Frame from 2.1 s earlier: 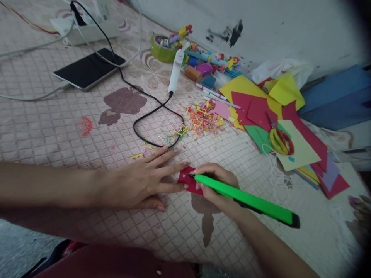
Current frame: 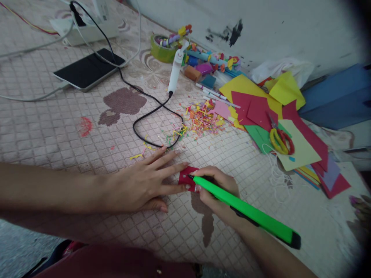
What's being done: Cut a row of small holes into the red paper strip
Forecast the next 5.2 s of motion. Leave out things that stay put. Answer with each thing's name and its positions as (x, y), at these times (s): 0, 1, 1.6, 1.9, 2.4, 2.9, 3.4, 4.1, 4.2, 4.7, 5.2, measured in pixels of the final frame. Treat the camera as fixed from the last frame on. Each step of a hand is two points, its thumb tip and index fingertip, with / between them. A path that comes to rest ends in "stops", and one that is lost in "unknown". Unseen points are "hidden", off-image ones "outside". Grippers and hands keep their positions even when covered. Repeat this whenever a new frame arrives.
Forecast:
red paper strip: (193, 178) (198, 174) (199, 173) (199, 173) (199, 173) (199, 172) (199, 172) (202, 170) stops

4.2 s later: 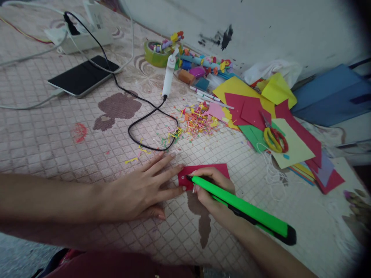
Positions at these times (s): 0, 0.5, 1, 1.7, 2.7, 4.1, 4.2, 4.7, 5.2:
green utility knife: (239, 204) (238, 204) (236, 204) (240, 202) (245, 181) (257, 175) (257, 176) (261, 181) (265, 181)
left hand: (167, 215)/(185, 191) (168, 217)/(185, 191) (168, 216)/(185, 191) (169, 216)/(185, 191) (171, 204)/(181, 173) (168, 186)/(184, 172) (169, 186)/(182, 174) (171, 179)/(184, 179) (141, 169)/(140, 176)
right hand: (198, 183)/(192, 178) (198, 184)/(192, 178) (197, 184)/(191, 179) (198, 183)/(193, 178) (208, 169)/(209, 165) (221, 161)/(222, 157) (220, 162)/(221, 157) (222, 161)/(223, 157) (226, 159)/(227, 154)

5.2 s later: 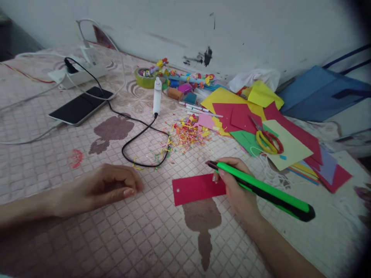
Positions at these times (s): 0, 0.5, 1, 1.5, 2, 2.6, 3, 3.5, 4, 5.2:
green utility knife: (259, 188) (258, 188) (251, 204) (240, 203) (242, 202) (241, 204) (241, 203) (241, 209) (242, 214) (240, 212)
left hand: (134, 188)/(134, 196) (177, 222)/(192, 203) (163, 228)/(184, 204) (163, 228)/(181, 201) (169, 221)/(176, 195) (168, 220)/(180, 192) (168, 223)/(178, 191) (167, 231)/(176, 198) (163, 231)/(185, 205) (165, 230)/(185, 204)
right hand: (219, 168)/(219, 163) (218, 169)/(217, 165) (207, 186)/(202, 183) (200, 188)/(194, 186) (201, 187)/(198, 184) (199, 189)/(194, 186) (199, 188)/(196, 186) (199, 193)/(193, 189) (199, 196)/(192, 192) (198, 194)/(191, 191)

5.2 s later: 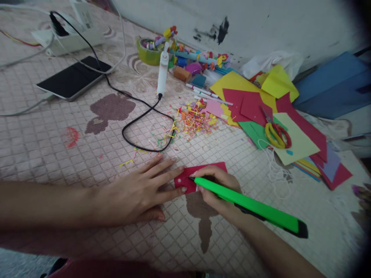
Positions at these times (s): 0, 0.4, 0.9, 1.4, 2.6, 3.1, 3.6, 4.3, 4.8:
red paper strip: (196, 176) (196, 176) (196, 175) (197, 175) (199, 170) (199, 170) (198, 169) (197, 166) (196, 166)
left hand: (165, 214)/(186, 192) (164, 215)/(185, 193) (164, 221)/(184, 195) (160, 218)/(186, 196) (158, 232)/(187, 195) (158, 233)/(187, 197) (160, 231)/(188, 197) (164, 227)/(191, 195) (160, 221)/(189, 195)

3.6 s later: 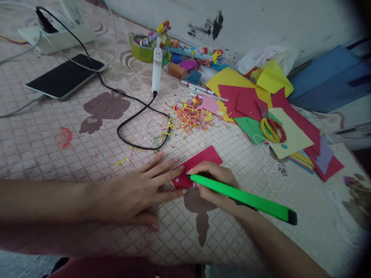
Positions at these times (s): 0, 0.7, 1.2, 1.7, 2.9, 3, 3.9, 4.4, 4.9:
green utility knife: (239, 196) (240, 195) (240, 194) (240, 192) (239, 190) stops
red paper strip: (195, 165) (194, 163) (193, 163) (191, 161) (190, 161) (190, 161) (187, 160) stops
left hand: (159, 227)/(185, 193) (163, 223)/(189, 191) (159, 218)/(186, 191) (161, 220)/(189, 191) stops

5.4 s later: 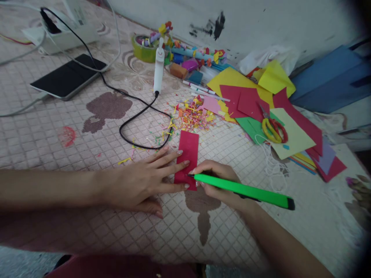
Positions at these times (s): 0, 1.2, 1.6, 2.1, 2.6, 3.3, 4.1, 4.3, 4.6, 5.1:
red paper strip: (187, 159) (185, 159) (185, 158) (185, 159) (184, 158) (184, 159) (181, 158) (179, 159) stops

